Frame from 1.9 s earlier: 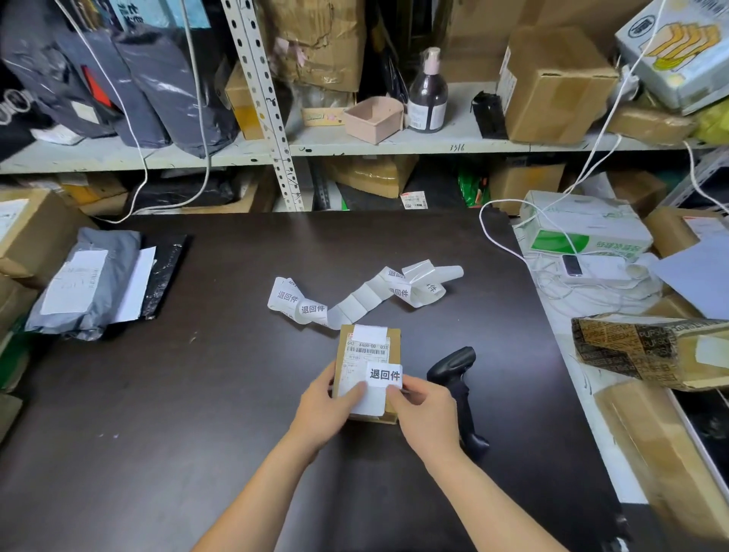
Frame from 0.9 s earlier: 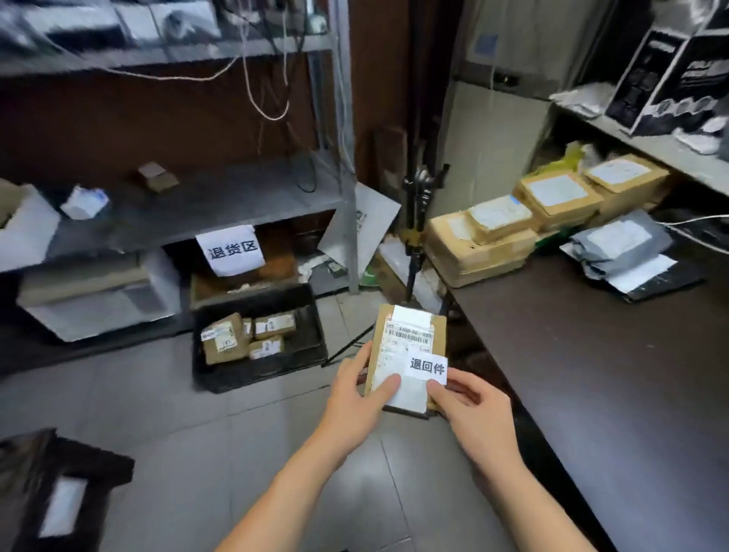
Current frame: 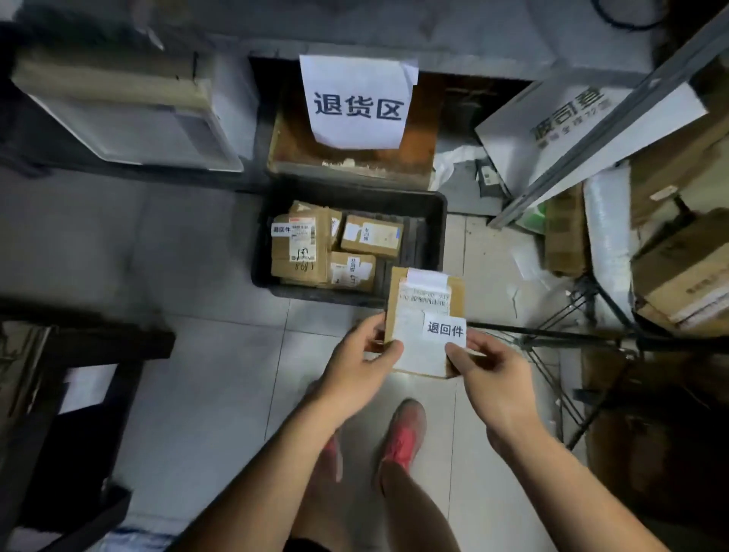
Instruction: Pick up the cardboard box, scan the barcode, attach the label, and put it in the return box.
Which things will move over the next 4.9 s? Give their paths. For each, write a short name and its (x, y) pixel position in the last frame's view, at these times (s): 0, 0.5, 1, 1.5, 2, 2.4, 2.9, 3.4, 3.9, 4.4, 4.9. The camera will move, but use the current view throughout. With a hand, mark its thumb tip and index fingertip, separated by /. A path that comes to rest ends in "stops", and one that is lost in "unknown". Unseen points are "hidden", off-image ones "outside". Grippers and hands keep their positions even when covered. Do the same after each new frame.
flat brown cardboard box with white label: (426, 322) (391, 256) (398, 266) (397, 274) (398, 276) (398, 276) hidden hidden hidden hidden hidden
left hand: (399, 344)/(403, 317) (382, 268)/(364, 229) (385, 273)/(378, 264) (387, 281)/(382, 272) (381, 253)/(375, 239) (408, 193)/(411, 174) outside unknown
right hand: (451, 347)/(448, 331) (404, 273)/(407, 255) (413, 262)/(419, 252) (408, 272)/(414, 260) (414, 266)/(422, 246) (486, 237)/(511, 208) unknown

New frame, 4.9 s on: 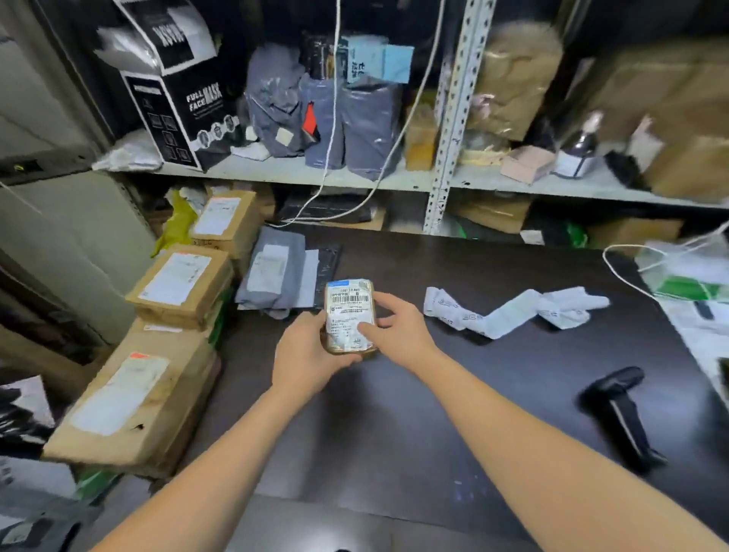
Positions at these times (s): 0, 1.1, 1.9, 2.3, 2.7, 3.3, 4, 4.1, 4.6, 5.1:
small cardboard box with blue-marked label: (350, 316) (539, 392) (540, 373) (540, 373) (539, 372) (550, 367) (558, 377) stops
black handheld barcode scanner: (623, 410) (635, 392) (621, 374) (627, 377) (632, 377) (609, 396) (616, 413) stops
white strip of return labels: (515, 311) (515, 311) (515, 311) (515, 311) (515, 311) (515, 311) (500, 320) (496, 321) (540, 317) (573, 321)
left hand: (364, 357)/(347, 318) (559, 428)/(517, 371) (566, 405)/(530, 384) (568, 404)/(528, 383) (565, 403)/(526, 383) (583, 391)/(540, 368) (549, 372)/(504, 357) (541, 369)/(507, 355) (622, 326)/(598, 305) (654, 317)/(658, 302)
right hand: (364, 329)/(368, 295) (621, 398)/(644, 393) (597, 367)/(605, 381) (604, 367)/(611, 382) (610, 368)/(616, 382) (597, 402)/(619, 396) (579, 293)/(573, 281) (579, 293)/(565, 285) (649, 297)/(657, 299) (659, 325)/(646, 315)

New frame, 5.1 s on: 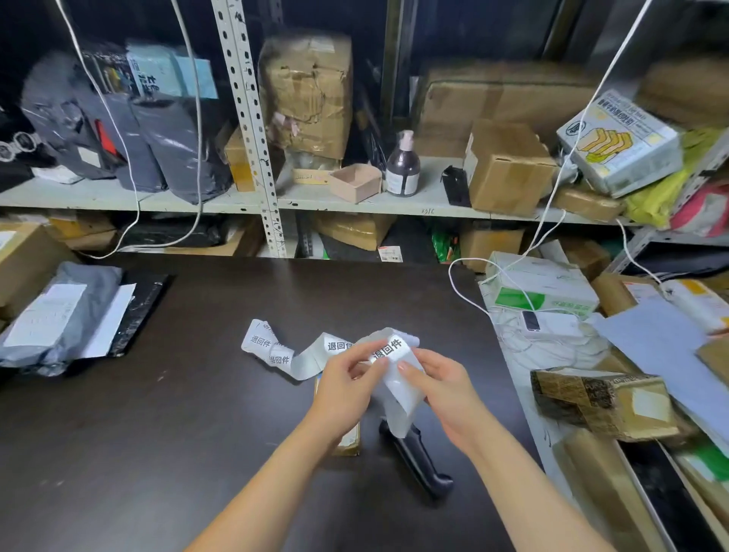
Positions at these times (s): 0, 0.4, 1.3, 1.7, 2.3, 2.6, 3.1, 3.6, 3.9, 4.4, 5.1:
small cardboard box with blue-marked label: (345, 435) (345, 435) (345, 435) (345, 435) (345, 435) (345, 435) (336, 409) (337, 409) (330, 414) (226, 465) hidden
white strip of return labels: (362, 353) (364, 361) (367, 351) (344, 351) (344, 351) (344, 351) (344, 351) (344, 351) (344, 351) (344, 351) hidden
white return sticker with black characters: (391, 348) (388, 352) (339, 323) (322, 353) (338, 406) (341, 407) (337, 413) (340, 415) (332, 416) (232, 466) hidden
left hand: (389, 356)/(393, 339) (390, 356)/(398, 350) (330, 325)/(341, 334) (328, 350)/(327, 343) (332, 395)/(321, 385) (331, 404)/(328, 406) (324, 413)/(322, 419) (321, 413)/(325, 402) (311, 426)/(318, 409) (205, 497)/(204, 463) unknown
right hand: (398, 363)/(390, 351) (398, 350)/(381, 350) (424, 342)/(416, 349) (361, 343)/(362, 349) (343, 402)/(348, 375) (347, 403)/(353, 380) (349, 408)/(346, 404) (356, 411)/(353, 414) (352, 423)/(344, 411) (257, 471)/(244, 457) outside

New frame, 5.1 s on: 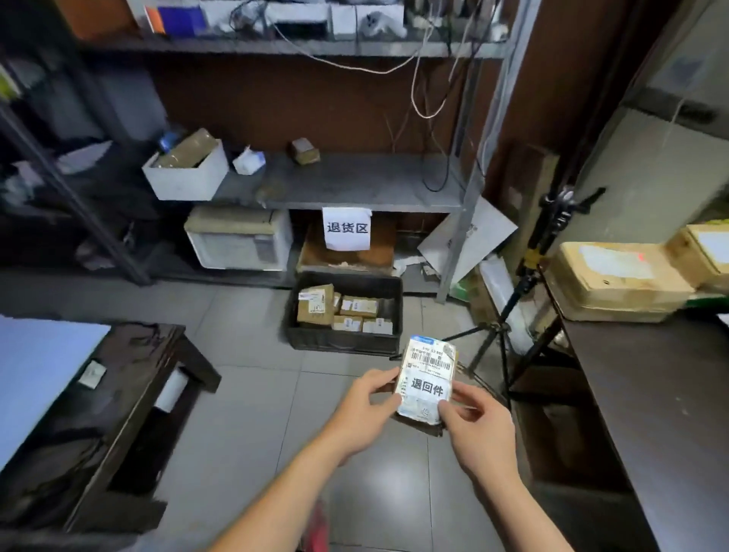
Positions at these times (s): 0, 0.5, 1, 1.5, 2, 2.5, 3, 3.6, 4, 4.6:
small cardboard box with blue-marked label: (426, 382) (340, 309) (373, 278) (380, 297) (382, 298) (386, 298) (382, 302) (384, 300) (384, 300) hidden
white return sticker with black characters: (427, 387) (341, 313) (374, 281) (380, 299) (383, 300) (387, 301) (383, 304) (380, 268) hidden hidden
left hand: (398, 395)/(403, 367) (323, 324)/(328, 302) (362, 287)/(363, 275) (373, 304)/(373, 298) (377, 305)/(378, 297) (382, 305)/(381, 298) (377, 307)/(376, 302) (363, 265)/(360, 259) (372, 223)/(374, 216) (450, 228)/(458, 221)
right hand: (441, 409)/(441, 388) (350, 321)/(352, 306) (380, 286)/(381, 280) (383, 300)/(385, 297) (387, 302)/(387, 299) (391, 303)/(390, 299) (383, 306)/(387, 300) (386, 270)/(388, 265) (405, 229)/(419, 220) (509, 264)/(548, 257)

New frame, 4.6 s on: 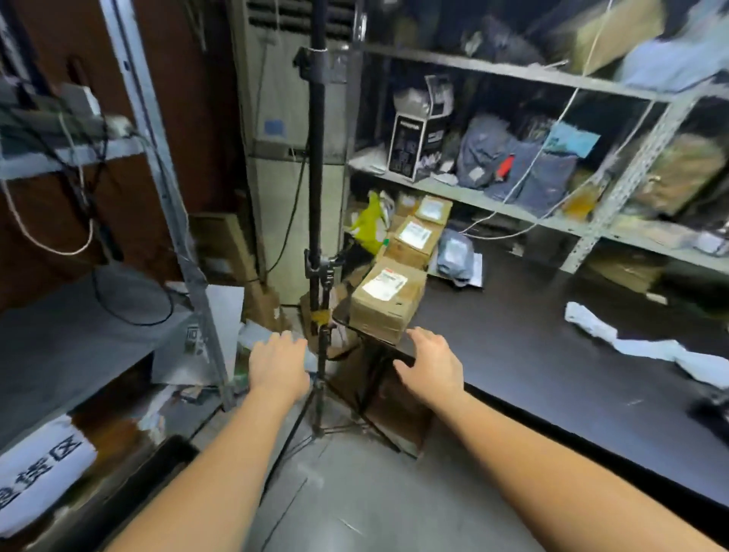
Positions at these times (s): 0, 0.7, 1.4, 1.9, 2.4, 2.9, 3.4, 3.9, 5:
large cardboard box with red-marked label: (387, 298) (387, 298) (395, 301) (492, 330) (666, 386) (677, 381) (678, 382) (689, 379) (699, 379)
black handheld barcode scanner: (715, 412) (715, 412) (715, 412) (715, 412) (715, 412) (723, 409) (725, 421) outside outside
left hand: (303, 366)/(297, 351) (400, 311)/(395, 298) (389, 283)/(372, 284) (495, 315)/(476, 313) (672, 378)/(641, 369) (691, 373)/(644, 358) (703, 381)/(648, 356) (711, 377)/(664, 358) (712, 379)/(664, 358)
right hand: (396, 357)/(408, 326) (481, 330)/(490, 308) (413, 286)/(414, 287) (519, 321)/(517, 317) (708, 384)/(698, 372) outside outside outside outside

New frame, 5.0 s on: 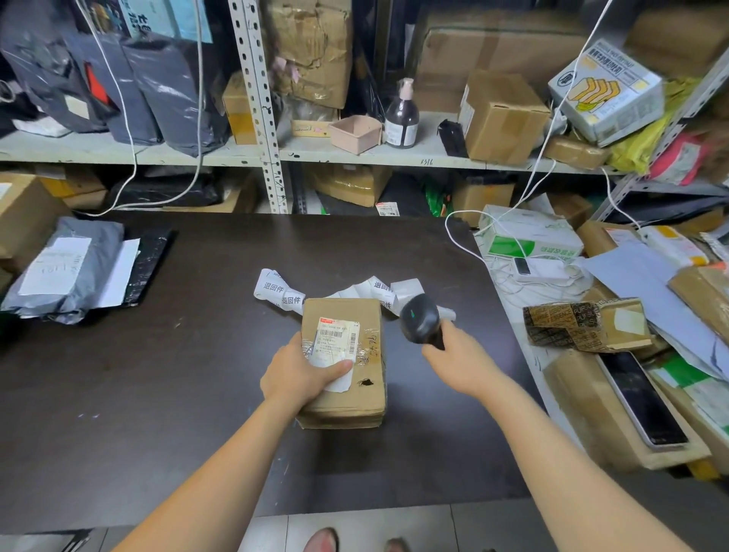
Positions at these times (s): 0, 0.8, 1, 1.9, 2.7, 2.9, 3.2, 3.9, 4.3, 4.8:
large cardboard box with red-marked label: (343, 362) (339, 353) (341, 351) (351, 346) stops
black handheld barcode scanner: (426, 324) (418, 370) (425, 378) stops
white strip of return labels: (355, 291) (355, 291) (355, 291) (353, 287) (387, 267) (404, 279) (407, 258) (397, 254) (402, 258) (397, 265)
left hand: (353, 358)/(317, 339) (352, 358)/(306, 338) (354, 357)/(308, 337) (360, 350)/(307, 325) (413, 262)/(406, 233) (414, 257)/(414, 247) (419, 267)/(423, 245) (403, 251)/(403, 237) (400, 251)/(407, 226) (404, 252)/(403, 232)
right hand: (428, 347)/(431, 343) (411, 382)/(428, 355) (436, 358)/(443, 334) (401, 288)/(401, 292) (425, 275)/(439, 241) (425, 278)/(442, 237) (427, 252)/(445, 214) (423, 261)/(433, 211) (424, 248)/(439, 205) (423, 244)/(437, 208)

